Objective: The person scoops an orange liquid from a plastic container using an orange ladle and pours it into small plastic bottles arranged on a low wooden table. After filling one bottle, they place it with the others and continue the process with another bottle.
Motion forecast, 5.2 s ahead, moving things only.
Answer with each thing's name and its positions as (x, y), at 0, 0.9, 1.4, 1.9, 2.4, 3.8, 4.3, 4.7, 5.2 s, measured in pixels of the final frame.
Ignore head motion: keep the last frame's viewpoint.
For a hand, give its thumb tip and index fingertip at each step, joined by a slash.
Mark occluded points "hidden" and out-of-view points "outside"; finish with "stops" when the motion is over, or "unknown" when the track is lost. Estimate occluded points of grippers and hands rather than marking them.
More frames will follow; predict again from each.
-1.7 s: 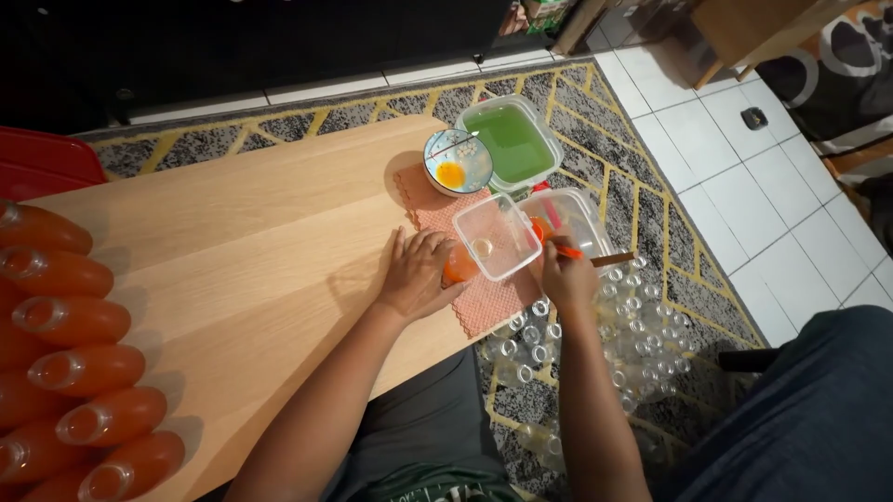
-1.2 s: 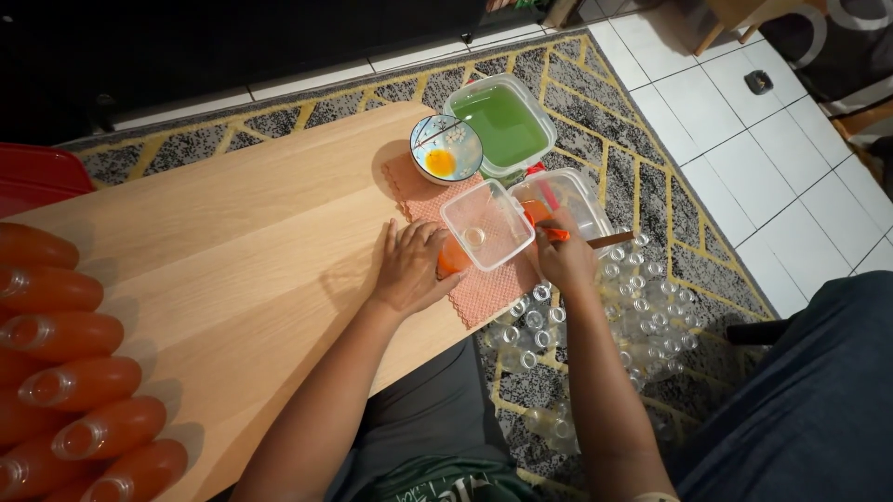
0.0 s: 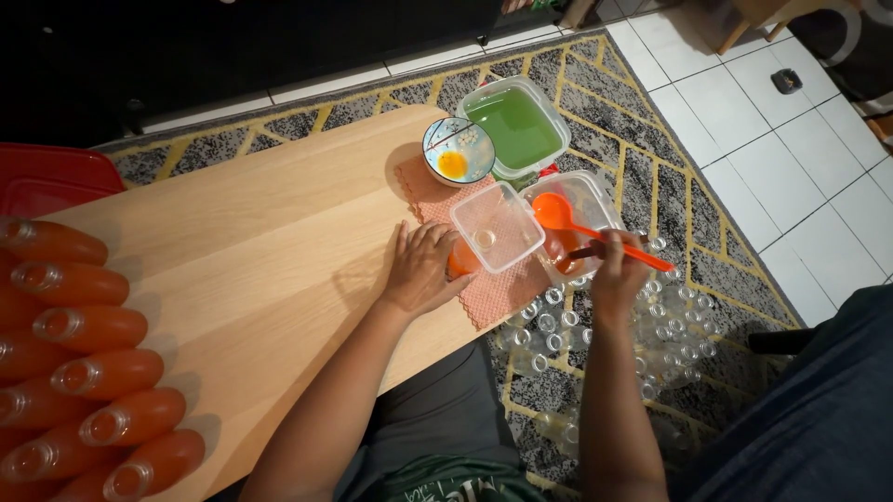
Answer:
orange plastic ladle: (586, 231) (569, 250) (563, 258) (576, 219) (571, 218) (565, 223) (565, 220) (555, 232) (570, 224)
right hand: (615, 234)/(603, 234) (609, 284)/(595, 272) (591, 301)/(577, 285) (590, 223)/(584, 222) (561, 227)/(568, 236) (554, 225)/(554, 222) (554, 218)/(548, 221) (545, 225)/(548, 227) (551, 222)/(551, 220)

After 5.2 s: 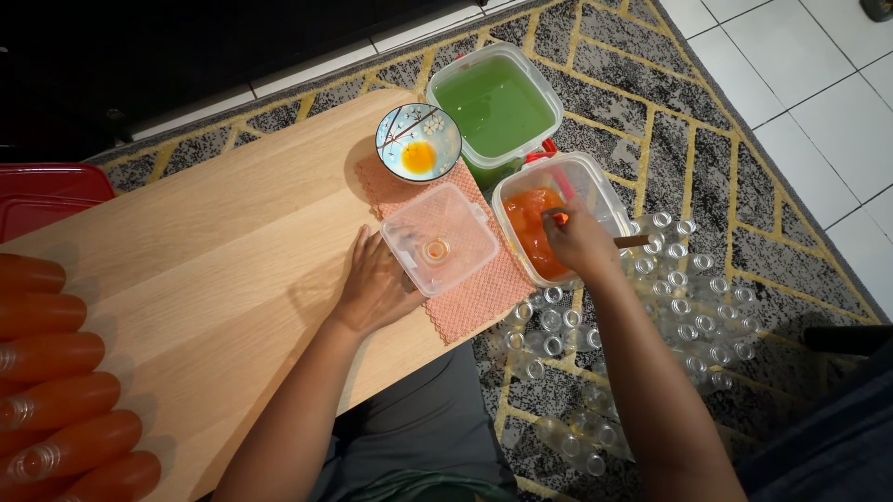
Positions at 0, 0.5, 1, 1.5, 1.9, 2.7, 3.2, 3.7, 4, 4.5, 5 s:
orange plastic ladle: (555, 220) (546, 222) (543, 229) (546, 219) (556, 231) (572, 240) (607, 268) (555, 292) (537, 294) (540, 299) (556, 283)
left hand: (431, 286)/(414, 241) (431, 288)/(414, 240) (432, 290)/(415, 242) (442, 296)/(419, 243) (446, 310)/(421, 266) (462, 312)/(436, 272) (459, 319)/(438, 280) (458, 304)/(440, 268) stops
right hand: (530, 220)/(536, 215) (528, 221)/(526, 221) (548, 233)/(543, 249) (562, 213)/(549, 212) (577, 230)/(562, 223) (586, 255)/(588, 260) (643, 296)/(642, 299) (604, 334)/(600, 329) (584, 335)/(579, 331) (587, 338)/(576, 327) (603, 329)/(590, 319)

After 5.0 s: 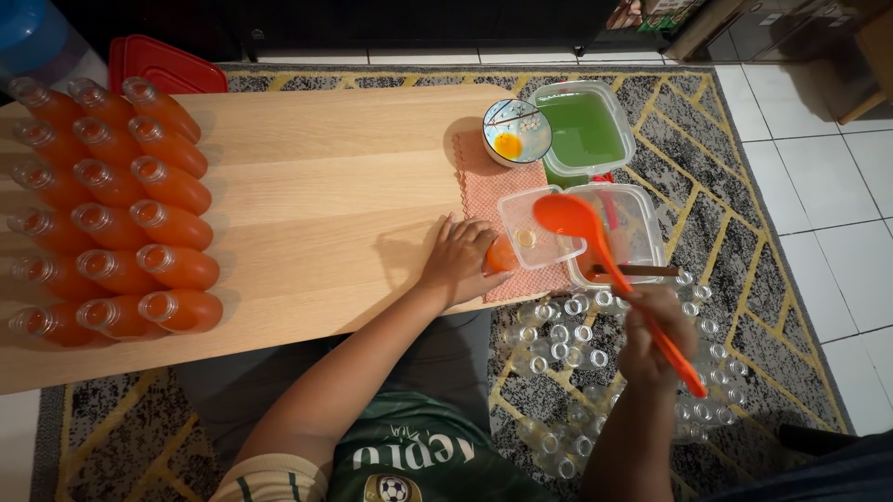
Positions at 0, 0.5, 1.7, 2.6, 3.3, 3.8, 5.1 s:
orange plastic ladle: (607, 265) (623, 249) (593, 249) (619, 249) (638, 269) (598, 268) (617, 256)
right hand: (636, 311)/(627, 302) (635, 263)/(628, 264) (593, 258)/(590, 251) (623, 263)/(626, 261) (650, 296)/(651, 299) (608, 299)/(610, 297) (622, 272)/(622, 264)

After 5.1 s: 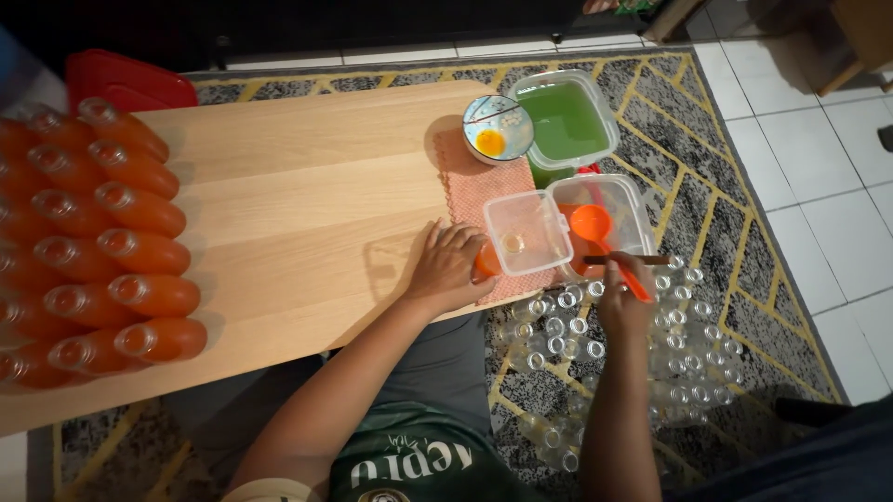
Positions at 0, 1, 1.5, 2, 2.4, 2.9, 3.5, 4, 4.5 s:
orange plastic ladle: (607, 248) (590, 253) (601, 250) (641, 251) (644, 261) (600, 265) (590, 267) (595, 270) (648, 241)
right hand: (612, 264)/(612, 256) (595, 265)/(593, 253) (610, 266)/(605, 257) (661, 273)/(649, 259) (679, 293)/(656, 276) (636, 306)/(618, 289) (618, 317)/(606, 293) (624, 324)/(609, 300) (675, 285)/(668, 269)

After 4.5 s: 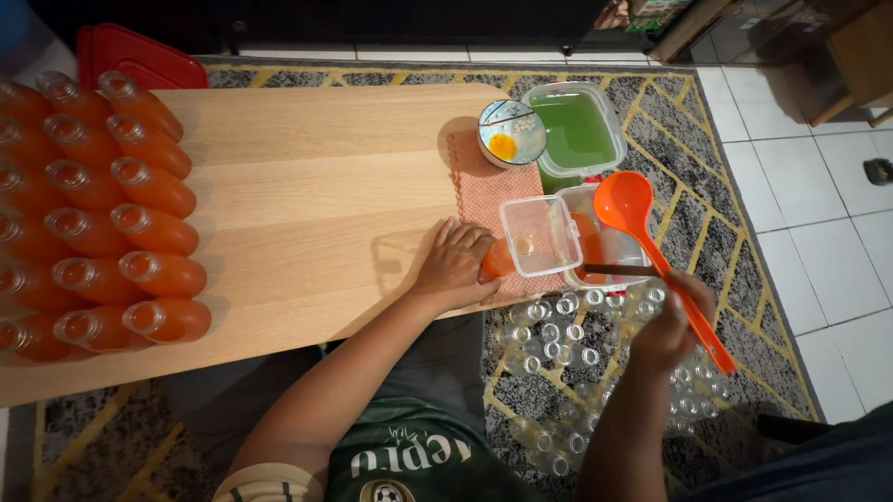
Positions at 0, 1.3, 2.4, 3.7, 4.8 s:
orange plastic ladle: (653, 252) (589, 260) (652, 259) (597, 277) (591, 262)
right hand: (677, 297)/(671, 281) (591, 271)/(588, 259) (673, 283)/(663, 268) (617, 323)/(609, 307) (592, 273)/(591, 260)

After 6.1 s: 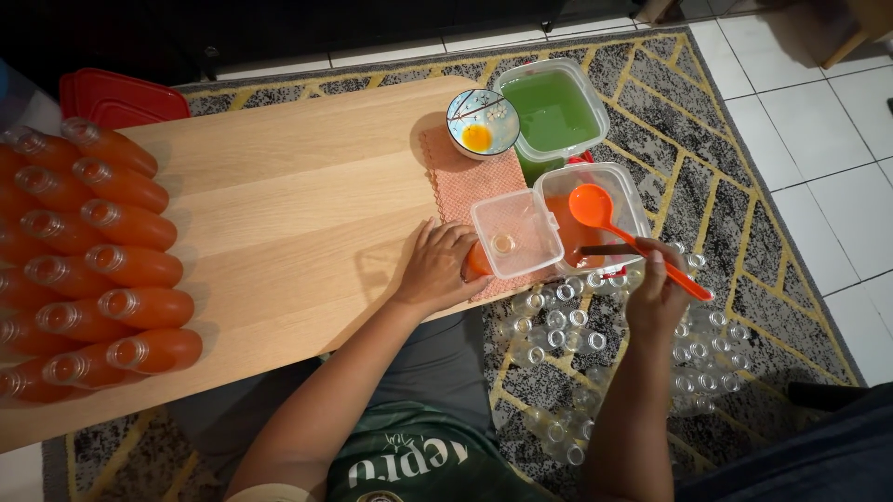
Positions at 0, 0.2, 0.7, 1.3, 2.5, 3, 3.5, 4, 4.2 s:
orange plastic ladle: (628, 238) (640, 240) (629, 264) (580, 259) (571, 271) (644, 230) (585, 238) (576, 243) (577, 242)
right hand: (656, 253)/(638, 240) (679, 258)/(655, 242) (685, 298)/(653, 284) (622, 299)/(600, 278) (606, 326)/(586, 295) (659, 261)/(650, 243) (581, 251)/(584, 236) (580, 250)/(580, 243) (586, 247)/(584, 244)

